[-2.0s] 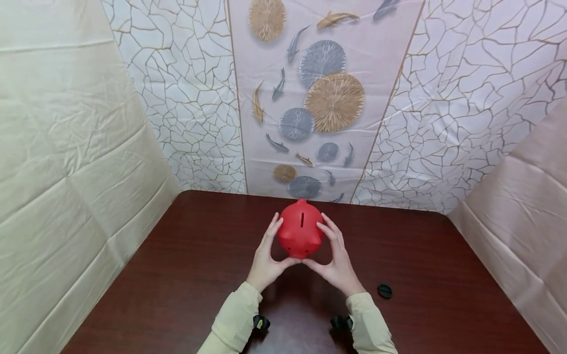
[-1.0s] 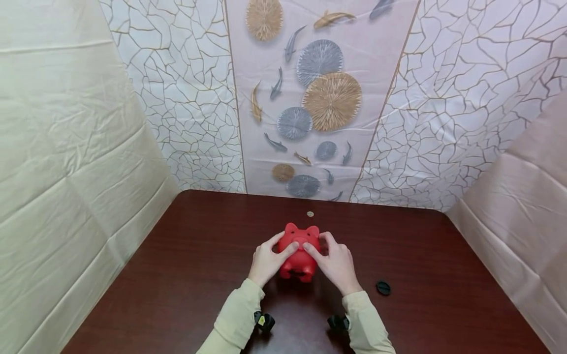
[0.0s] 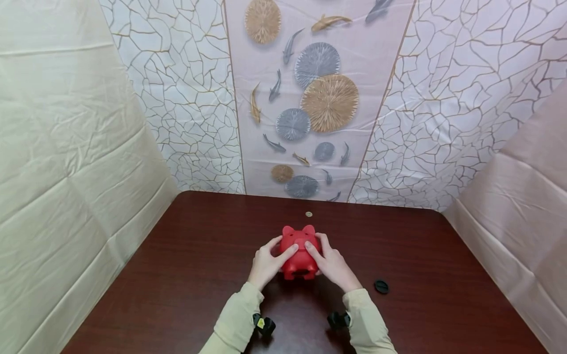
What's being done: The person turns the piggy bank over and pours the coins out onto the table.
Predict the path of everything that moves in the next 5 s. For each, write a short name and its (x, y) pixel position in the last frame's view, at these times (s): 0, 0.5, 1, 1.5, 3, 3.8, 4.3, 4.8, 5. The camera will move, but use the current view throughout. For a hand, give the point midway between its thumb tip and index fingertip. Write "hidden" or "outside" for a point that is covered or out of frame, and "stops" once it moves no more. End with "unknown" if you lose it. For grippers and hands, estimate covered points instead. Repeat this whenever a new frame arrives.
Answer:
red piggy bank: (299, 252) (297, 245) (301, 231) (303, 226) (300, 246) (299, 269) (301, 265) (298, 251) (296, 238)
left hand: (296, 240) (295, 241) (298, 239) (298, 238) (297, 238) (298, 251) (299, 247) (294, 241) (294, 238)
right hand: (313, 239) (311, 243) (314, 240) (316, 239) (313, 239) (315, 255) (314, 253) (310, 245) (308, 239)

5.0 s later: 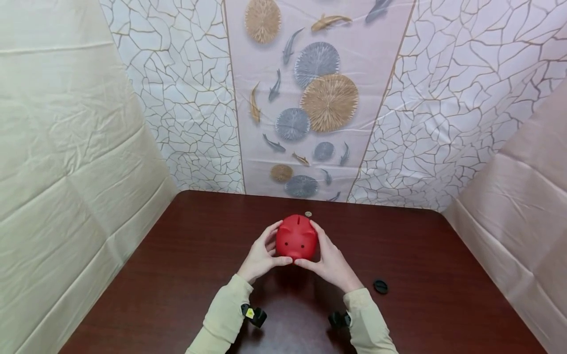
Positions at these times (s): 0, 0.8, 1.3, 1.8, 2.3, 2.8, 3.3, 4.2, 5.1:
red piggy bank: (296, 238) (300, 227) (300, 228) (298, 232) (300, 240) (300, 258) (299, 266) (298, 259) (296, 225)
right hand: (307, 239) (314, 237) (314, 237) (312, 238) (315, 237) (314, 245) (316, 252) (314, 244) (313, 234)

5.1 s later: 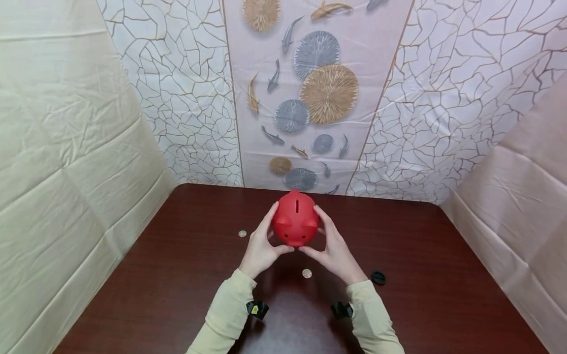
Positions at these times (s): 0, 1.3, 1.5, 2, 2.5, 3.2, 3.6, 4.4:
red piggy bank: (295, 218) (299, 217) (298, 217) (298, 222) (300, 237) (301, 257) (302, 255) (298, 221)
left hand: (292, 224) (291, 224) (292, 225) (293, 228) (296, 228) (298, 239) (299, 234) (293, 226)
right hand: (312, 227) (316, 228) (316, 229) (315, 228) (317, 232) (320, 242) (320, 240) (314, 226)

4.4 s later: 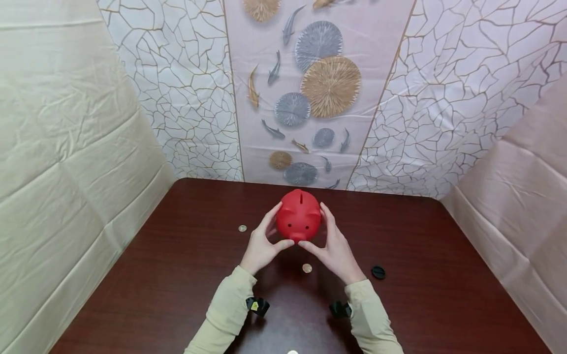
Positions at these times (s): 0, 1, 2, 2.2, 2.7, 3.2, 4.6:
red piggy bank: (299, 216) (302, 213) (301, 214) (301, 216) (301, 223) (304, 247) (299, 221)
right hand: (315, 222) (320, 221) (318, 222) (319, 222) (317, 222) (322, 238) (316, 227)

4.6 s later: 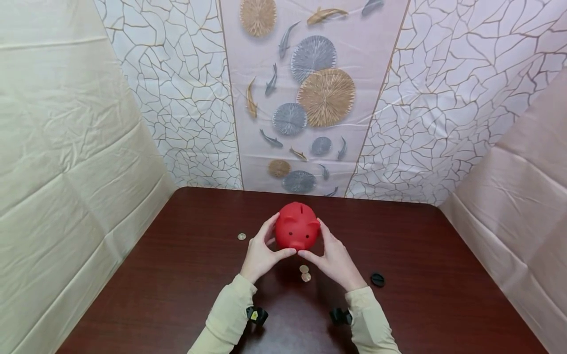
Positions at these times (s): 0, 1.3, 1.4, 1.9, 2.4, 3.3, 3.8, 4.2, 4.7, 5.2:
red piggy bank: (297, 227) (301, 224) (300, 225) (299, 237) (296, 253) (293, 265) (295, 240) (295, 228) stops
left hand: (294, 229) (292, 230) (293, 231) (296, 234) (293, 240) (291, 248) (291, 234) stops
right hand: (313, 233) (317, 229) (315, 229) (315, 235) (314, 251) (312, 258) (311, 239) (309, 233) stops

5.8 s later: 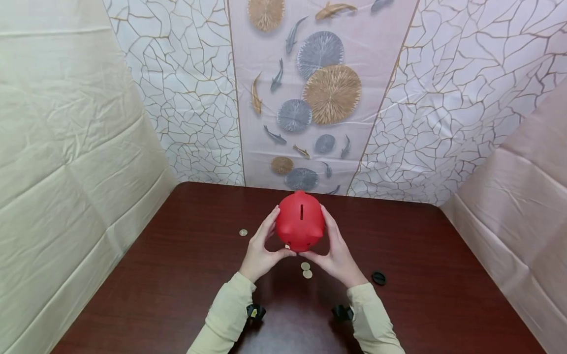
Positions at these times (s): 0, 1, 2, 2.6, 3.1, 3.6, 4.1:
red piggy bank: (299, 221) (295, 247) (299, 248) (300, 224) (297, 238) (300, 237) (302, 236)

